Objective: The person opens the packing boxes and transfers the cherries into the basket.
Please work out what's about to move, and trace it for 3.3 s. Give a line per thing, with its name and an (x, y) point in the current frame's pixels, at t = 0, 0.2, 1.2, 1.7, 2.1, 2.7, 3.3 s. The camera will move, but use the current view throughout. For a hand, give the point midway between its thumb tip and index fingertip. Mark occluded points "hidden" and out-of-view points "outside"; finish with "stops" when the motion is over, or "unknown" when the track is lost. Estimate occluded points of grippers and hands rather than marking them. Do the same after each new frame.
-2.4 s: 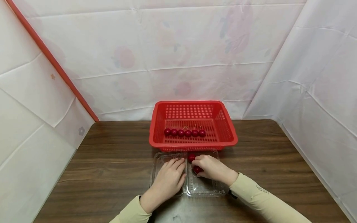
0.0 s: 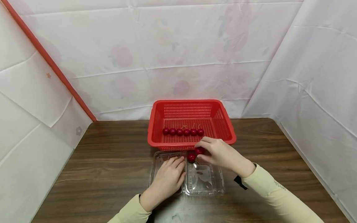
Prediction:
dark red cherry: (200, 151) (200, 146) (203, 131) (202, 127) (200, 124) (198, 121) (197, 119)
right hand: (192, 153) (192, 148) (195, 135) (194, 131) (194, 129) (192, 125) (191, 123)

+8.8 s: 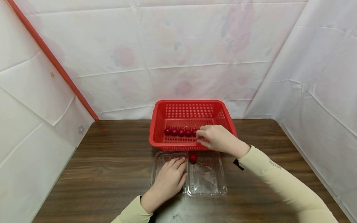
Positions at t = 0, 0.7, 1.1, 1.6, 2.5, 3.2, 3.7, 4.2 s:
dark red cherry: (193, 159) (193, 159) (193, 159) (192, 159) (195, 165) stops
right hand: (194, 142) (193, 157) (192, 161) (191, 161) (190, 161) (191, 167) stops

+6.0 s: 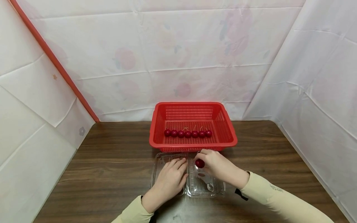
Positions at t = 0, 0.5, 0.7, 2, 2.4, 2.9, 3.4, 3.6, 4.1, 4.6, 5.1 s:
dark red cherry: (200, 163) (204, 156) (204, 155) (205, 132) (203, 129) (201, 124) (202, 122) (202, 121) (206, 122) hidden hidden
right hand: (194, 164) (198, 159) (198, 156) (201, 134) (199, 130) (198, 124) (198, 121) (198, 120) (202, 121) (203, 121) (205, 124)

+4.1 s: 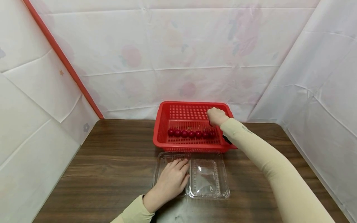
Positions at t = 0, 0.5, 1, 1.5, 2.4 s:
right hand: (207, 121) (208, 122) (209, 125) (214, 129) (213, 131)

